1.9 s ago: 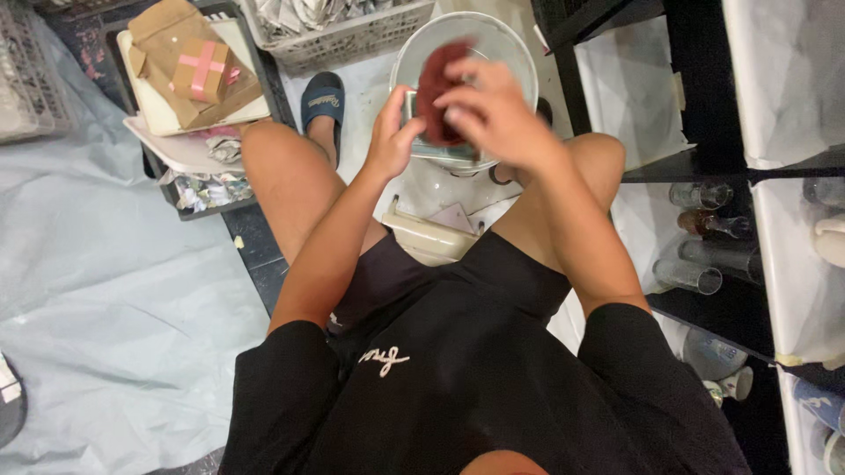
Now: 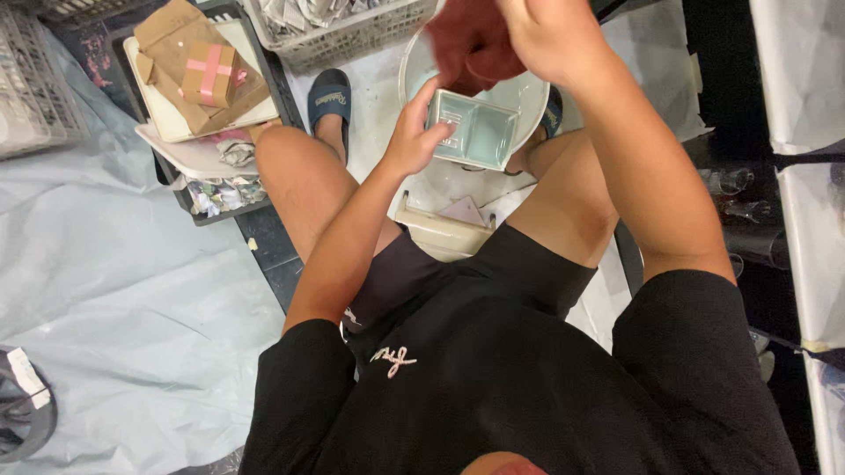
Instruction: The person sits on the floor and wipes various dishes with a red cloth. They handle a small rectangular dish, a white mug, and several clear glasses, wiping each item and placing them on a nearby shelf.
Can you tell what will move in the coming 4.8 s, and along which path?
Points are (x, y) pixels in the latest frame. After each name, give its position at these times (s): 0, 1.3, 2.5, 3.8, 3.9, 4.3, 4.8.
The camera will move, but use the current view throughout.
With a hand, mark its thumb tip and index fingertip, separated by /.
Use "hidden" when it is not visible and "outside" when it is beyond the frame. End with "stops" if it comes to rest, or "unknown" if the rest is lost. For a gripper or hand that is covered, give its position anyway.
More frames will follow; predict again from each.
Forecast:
dark red cloth: (473, 46) (481, 73) (449, 95) (459, 95) (454, 97) (460, 102) (452, 100)
pale blue rectangular divided dish: (471, 131) (456, 112) (432, 104) hidden hidden hidden hidden
left hand: (449, 127)/(446, 74) (432, 109)/(422, 68) (361, 48)/(372, 45) (445, 96)/(430, 84) (443, 90)/(432, 84) (447, 107)/(433, 99) (423, 116)/(422, 96)
right hand: (496, 6)/(503, 2) (535, 88)/(524, 74) (483, 90)/(486, 82) (480, 80)/(495, 49) (476, 79)/(481, 56) (471, 76)/(475, 68) (473, 102)/(471, 92)

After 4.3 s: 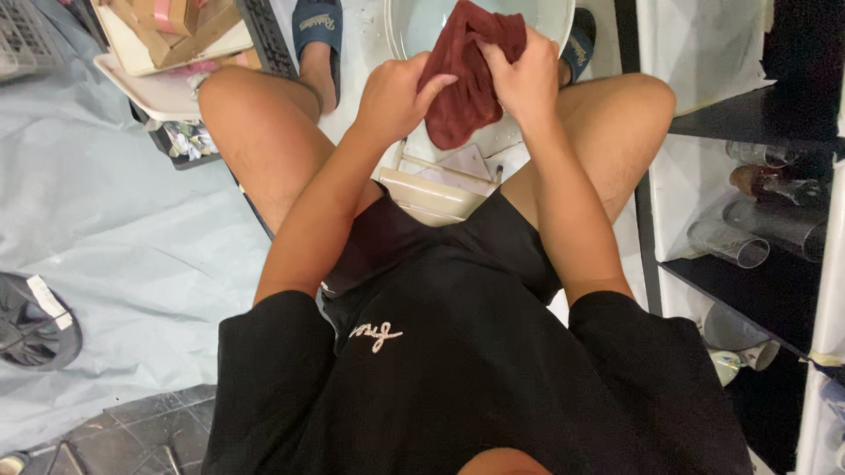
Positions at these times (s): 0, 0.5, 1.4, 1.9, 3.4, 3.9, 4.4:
dark red cloth: (469, 71) (459, 68) (469, 42) (455, 82) (461, 100) (494, 77) (388, 39)
pale blue rectangular divided dish: hidden hidden hidden hidden (422, 96) (438, 76) (444, 106)
left hand: (453, 77)/(437, 65) (425, 88)/(424, 64) (412, 57)/(403, 80) (427, 87)/(422, 74) (439, 148)/(424, 49) (384, 34)/(461, 20) (399, 37)/(437, 13)
right hand: (484, 40)/(490, 30) (483, 70)/(482, 56) (546, 25)/(561, 6) (471, 92)/(478, 40) (450, 80)/(437, 65) (552, 36)/(528, 43) (406, 158)/(381, 107)

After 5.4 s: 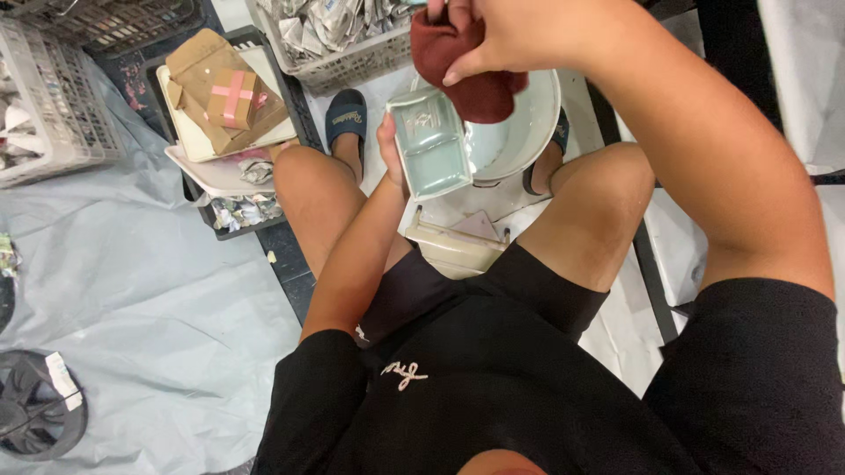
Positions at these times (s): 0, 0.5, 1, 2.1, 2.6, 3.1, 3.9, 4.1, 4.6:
dark red cloth: (465, 66) hidden hidden (428, 140) (402, 143) (431, 150) (465, 122) (465, 130) (470, 129)
left hand: (384, 113)/(438, 100) (385, 109)/(451, 92) (391, 105)/(445, 93) (437, 121)/(464, 111) (441, 138)/(442, 127) (452, 147)/(449, 133) (455, 138)/(450, 120) (453, 140)/(453, 120) (448, 136)/(452, 113)

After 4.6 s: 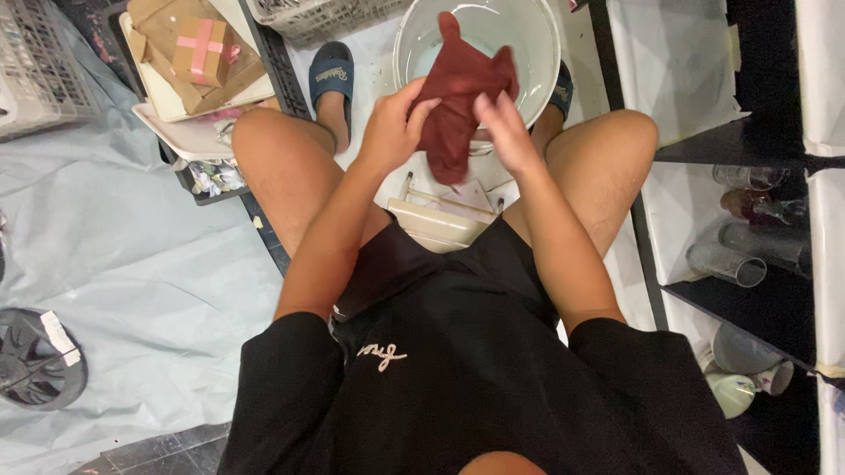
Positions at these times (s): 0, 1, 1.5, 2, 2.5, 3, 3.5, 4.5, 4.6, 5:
dark red cloth: (458, 95) (461, 75) (471, 104) (472, 68) (463, 81) (474, 96) (467, 105) (459, 105) (459, 102) (448, 84)
left hand: (434, 102)/(438, 77) (423, 85)/(422, 66) (435, 116)/(427, 100) (424, 86)/(417, 51) (422, 107)/(414, 66) (428, 121)/(434, 88) (420, 131)/(428, 103) (436, 104)/(417, 88) (435, 103)/(413, 90) (427, 83)/(402, 56)
right hand: (473, 102)/(470, 83) (479, 91)/(492, 59) (470, 111)/(481, 91) (498, 78)/(514, 57) (475, 94)/(511, 60) (480, 136)/(481, 86) (467, 135)/(467, 85) (476, 94)/(475, 65) (476, 91)/(474, 69) (465, 89)/(469, 72)

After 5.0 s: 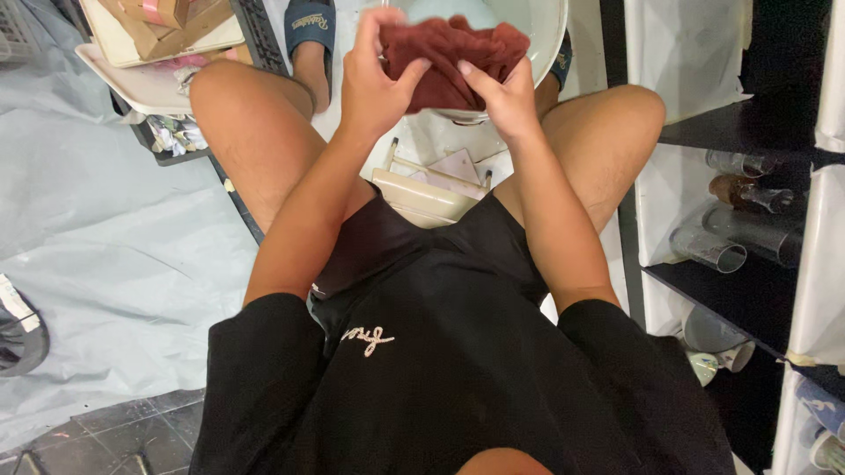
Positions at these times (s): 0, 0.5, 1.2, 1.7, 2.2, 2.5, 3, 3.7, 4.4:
dark red cloth: (449, 62) (458, 56) (416, 54) (449, 51) (443, 58) (436, 63) (439, 80) (444, 100) (401, 111)
left hand: (426, 60)/(400, 26) (421, 58)/(395, 34) (360, 11)/(351, 11) (407, 29)/(400, 14) (398, 24)/outside (413, 29)/(395, 23) (427, 70)/(395, 32) (434, 75)/(447, 62) (406, 77)/(427, 80)
right hand: (466, 68)/(472, 50) (461, 61)/(483, 34) (479, 71)/(471, 83) (452, 82)/(474, 46) (460, 80)/(486, 28) (461, 67)/(506, 16) (471, 84)/(475, 57) (464, 114)/(477, 56) (447, 117)/(442, 100)

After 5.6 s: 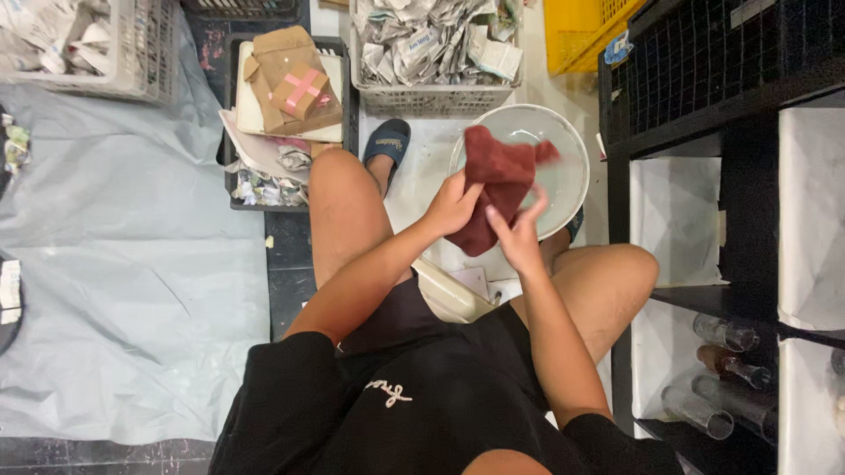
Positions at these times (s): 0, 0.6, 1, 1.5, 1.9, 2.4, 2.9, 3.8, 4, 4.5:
dark red cloth: (496, 185) (480, 190) (470, 185) (471, 197) (472, 190) (487, 194) (507, 208) (494, 226) (487, 225) (489, 221)
pale blue rectangular divided dish: hidden hidden hidden hidden hidden hidden (545, 187) (476, 207) (474, 197) (465, 199)
left hand: (481, 183)/(487, 173) (483, 201)/(486, 177) (468, 186)/(479, 165) (491, 203)/(481, 168) (476, 199)/(479, 169) (490, 205)/(488, 186) (491, 232)/(495, 207) (478, 210)/(483, 190) (472, 184)/(469, 174) (452, 170)/(453, 172)
right hand: (493, 215)/(519, 192) (483, 223)/(489, 206) (478, 221)/(480, 196) (469, 232)/(475, 216) (478, 230)/(479, 208) (498, 215)/(508, 200) (521, 221)/(539, 203) (493, 225)/(498, 205) (507, 230)/(508, 204) (500, 232)/(509, 201)

